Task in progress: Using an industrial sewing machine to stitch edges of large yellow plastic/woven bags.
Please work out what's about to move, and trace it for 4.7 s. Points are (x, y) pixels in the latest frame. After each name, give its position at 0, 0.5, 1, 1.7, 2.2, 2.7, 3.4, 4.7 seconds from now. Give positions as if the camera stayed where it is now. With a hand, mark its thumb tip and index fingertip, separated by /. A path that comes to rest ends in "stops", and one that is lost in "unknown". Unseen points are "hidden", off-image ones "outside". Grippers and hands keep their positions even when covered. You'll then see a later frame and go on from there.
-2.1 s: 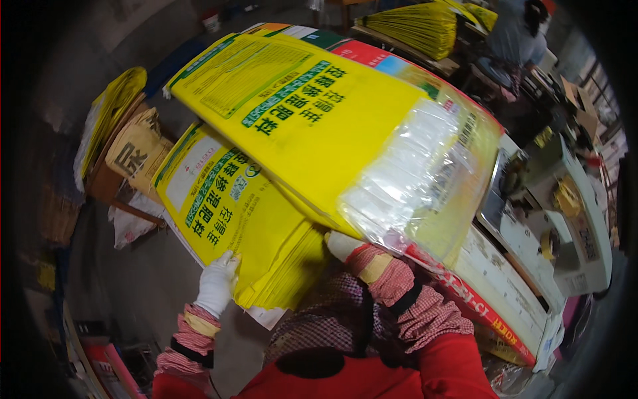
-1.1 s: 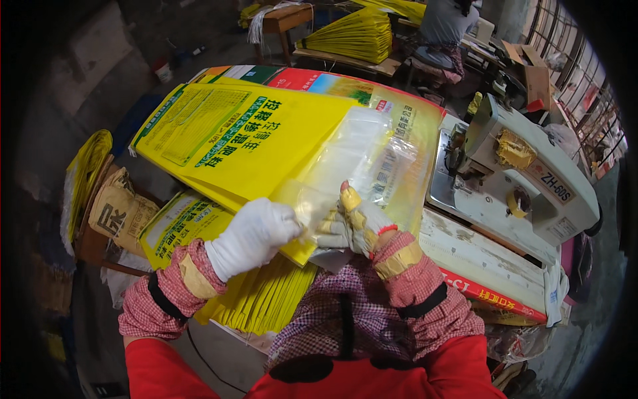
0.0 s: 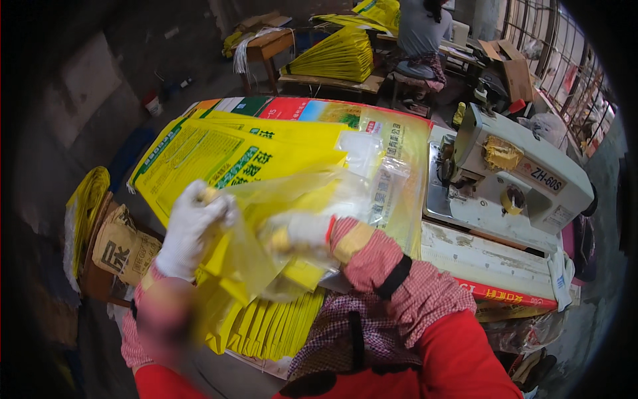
yellow woven bag with clear liner: (224, 185) (246, 200) (233, 223) (231, 188) (288, 205) (287, 212) (308, 228) (319, 212)
left hand: (226, 200)/(219, 201) (272, 341)/(274, 339) (358, 153)/(366, 141) (355, 77)/(352, 73) (423, 88)/(421, 85) (431, 102)/(429, 99) (416, 142)/(415, 140) (423, 136)/(424, 133)
right hand: (273, 244)/(263, 242) (377, 138)/(361, 136) (282, 222)/(275, 207) (285, 250)/(276, 233) (400, 280)/(400, 272) (427, 239)/(427, 224) (413, 243)/(415, 227) (430, 242)/(433, 230)

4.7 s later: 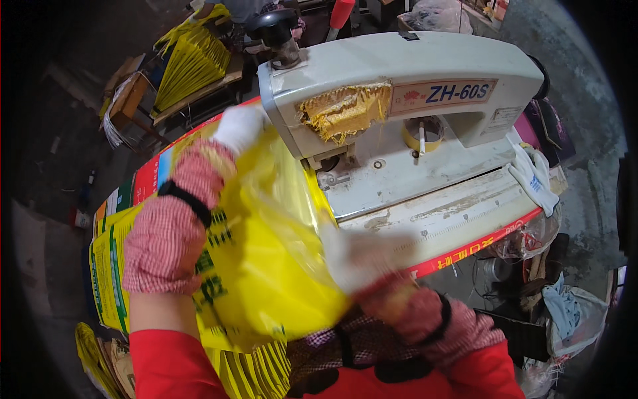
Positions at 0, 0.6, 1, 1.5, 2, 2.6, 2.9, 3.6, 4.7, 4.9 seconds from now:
yellow woven bag with clear liner: (234, 254) (219, 212) (229, 256) (255, 298) (276, 207) (251, 224) (228, 239) (218, 230) (269, 174) (251, 204)
left hand: (265, 126)/(265, 120) (292, 281)/(293, 272) (281, 243)/(294, 222) (372, 267)/(381, 253) (327, 325)/(334, 306) (279, 375)/(244, 353) (283, 375)/(268, 364) (318, 356)/(308, 344) (292, 295)/(265, 255) (241, 285)/(229, 254)
right hand: (330, 251)/(326, 235) (319, 208)/(312, 198) (308, 201)/(306, 194) (321, 202)/(314, 197) (324, 218)/(309, 209) (314, 211)/(313, 207) (296, 245)/(289, 234) (303, 219)/(305, 212) (275, 255)/(269, 256) (267, 223)/(254, 230)

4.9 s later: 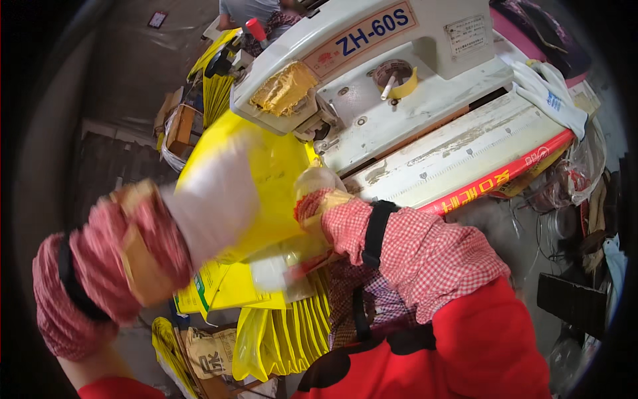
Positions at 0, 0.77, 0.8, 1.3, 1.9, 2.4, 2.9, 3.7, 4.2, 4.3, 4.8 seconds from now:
yellow woven bag with clear liner: (259, 175) (254, 191) (257, 191) (269, 176) (240, 187) (246, 187) (241, 186) (240, 178) (233, 167) (233, 167) (227, 153)
left hand: (244, 225)/(235, 205) (301, 294)/(301, 283) (307, 295)/(307, 285) (260, 218)/(261, 216) (307, 221)/(293, 208) (292, 191)/(289, 190) (297, 194)/(305, 175) (317, 252)/(309, 238) (323, 210)/(323, 193) (323, 210)/(322, 191) (313, 157)/(314, 151)
right hand: (284, 190)/(277, 198) (318, 172)/(311, 179) (317, 173)/(309, 176) (333, 185)/(326, 176) (332, 206)/(340, 189) (329, 191)/(340, 169) (331, 200)/(334, 181) (344, 199)/(349, 202) (333, 190)/(341, 194) (328, 185)/(334, 196) (334, 184)/(336, 200)

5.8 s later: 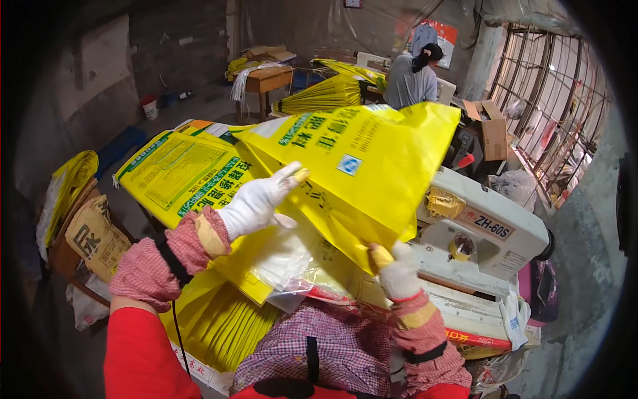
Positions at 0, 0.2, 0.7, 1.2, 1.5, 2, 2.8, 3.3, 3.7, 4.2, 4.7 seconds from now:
yellow woven bag with clear liner: (339, 165) (338, 175) (309, 178) (247, 235) (266, 246) (239, 252) (215, 256) (225, 264) (190, 230) (145, 264) (168, 283)
left hand: (289, 213)/(301, 163) (270, 183)/(269, 150) (216, 213)/(218, 207) (158, 214)/(159, 211) (230, 291)/(226, 263) (239, 325)/(244, 320) (235, 355)/(234, 342) (211, 335)/(223, 327) (156, 228)/(163, 238) (153, 330)/(165, 340) (196, 355)/(201, 363)
right hand: (366, 248)/(373, 252) (416, 274)/(411, 269) (398, 264)/(393, 256) (310, 380)/(293, 372) (346, 271)/(342, 263) (337, 291)/(332, 282) (323, 299)/(319, 286) (351, 264)/(348, 242) (297, 245)/(294, 231) (206, 254)/(211, 255) (233, 288)/(237, 282)

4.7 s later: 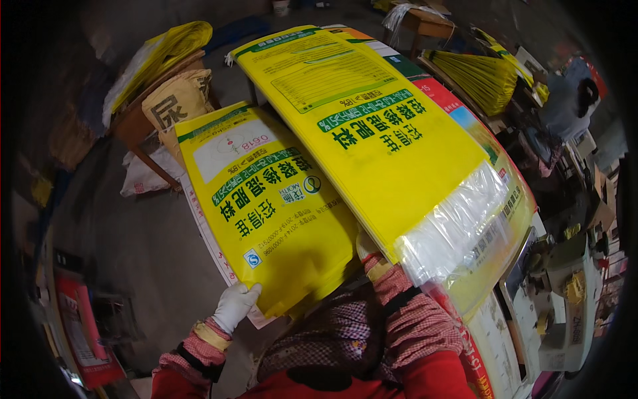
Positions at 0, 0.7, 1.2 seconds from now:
yellow woven bag with clear liner: (269, 199) (303, 222) (303, 222)
left hand: (258, 287)/(257, 294) (385, 266)/(375, 256) (400, 241)/(402, 240)
right hand: (339, 229)/(345, 224) (362, 309)/(358, 293) (442, 264)/(427, 254)

